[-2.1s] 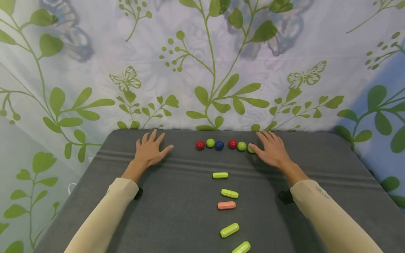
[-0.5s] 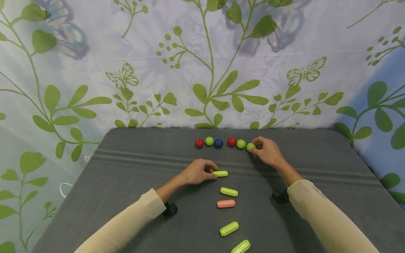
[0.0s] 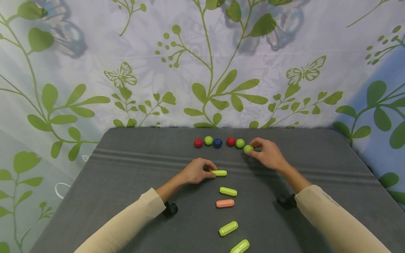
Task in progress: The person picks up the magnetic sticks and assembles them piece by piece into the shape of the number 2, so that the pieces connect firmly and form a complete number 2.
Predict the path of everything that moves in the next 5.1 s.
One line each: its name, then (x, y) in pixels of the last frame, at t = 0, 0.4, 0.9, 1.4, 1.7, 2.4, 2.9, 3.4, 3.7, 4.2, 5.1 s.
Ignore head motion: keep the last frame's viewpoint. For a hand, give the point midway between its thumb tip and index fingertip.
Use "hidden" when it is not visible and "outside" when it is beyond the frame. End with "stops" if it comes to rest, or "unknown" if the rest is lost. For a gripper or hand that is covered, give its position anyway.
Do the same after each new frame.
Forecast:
green magnetic ball: (249, 150) (237, 163) (236, 171) stops
left hand: (219, 175) (219, 175) (219, 174) (220, 173) (224, 170) (224, 171) (224, 172) (222, 171) (215, 156) (199, 140) (202, 143)
right hand: (252, 150) (240, 165) (240, 172) stops

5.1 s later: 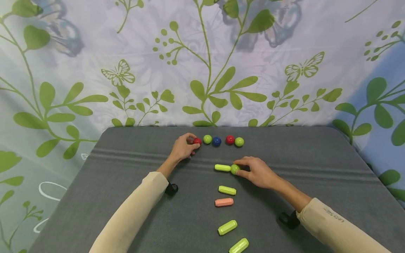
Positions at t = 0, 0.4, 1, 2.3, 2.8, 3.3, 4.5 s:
red magnetic ball: (197, 142) (195, 143) (207, 163) (210, 167) stops
left hand: (201, 142) (199, 141) (211, 163) (214, 167) stops
right hand: (238, 169) (238, 170) (238, 169) (237, 168) (237, 168) (238, 170) (231, 191)

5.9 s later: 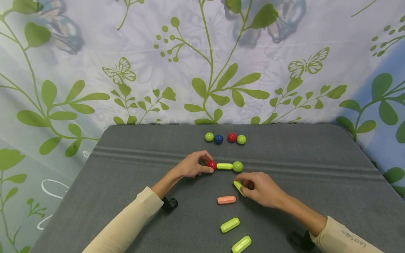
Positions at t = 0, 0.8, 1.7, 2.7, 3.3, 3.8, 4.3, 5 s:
lime green magnetic stick: (240, 188) (243, 178) (240, 179) stops
right hand: (241, 186) (245, 174) (241, 178) (246, 169) (248, 148) (247, 137) stops

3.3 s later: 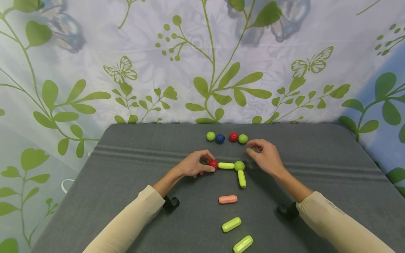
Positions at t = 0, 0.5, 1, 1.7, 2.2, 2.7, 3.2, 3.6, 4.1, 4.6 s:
green magnetic ball: (243, 139) (243, 139) (242, 139) (245, 141) (249, 150) (246, 159) (247, 166) (247, 170) (247, 186) (247, 192)
right hand: (250, 148) (249, 137) (246, 138) (248, 140) (252, 149) (249, 160) (248, 166) (249, 171) (248, 186) (248, 192)

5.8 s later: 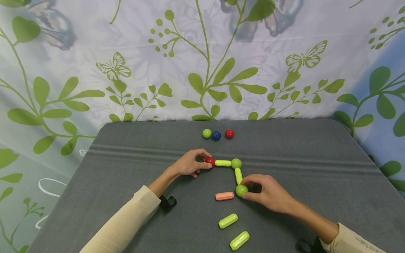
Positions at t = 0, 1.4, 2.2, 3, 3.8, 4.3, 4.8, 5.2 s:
left hand: (214, 163) (214, 163) (219, 179) (224, 199) (226, 193) stops

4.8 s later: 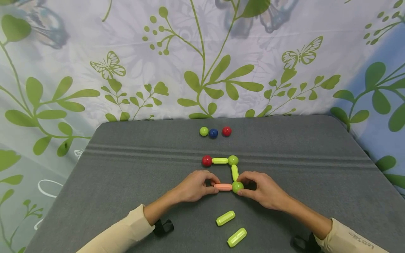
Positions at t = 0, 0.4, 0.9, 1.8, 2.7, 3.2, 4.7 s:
green magnetic ball: (204, 131) (204, 131) (204, 131) (204, 131) (204, 133) (204, 134) (203, 145)
left hand: (222, 189) (221, 188) (213, 165) (202, 131) (207, 132) (206, 133) (206, 145)

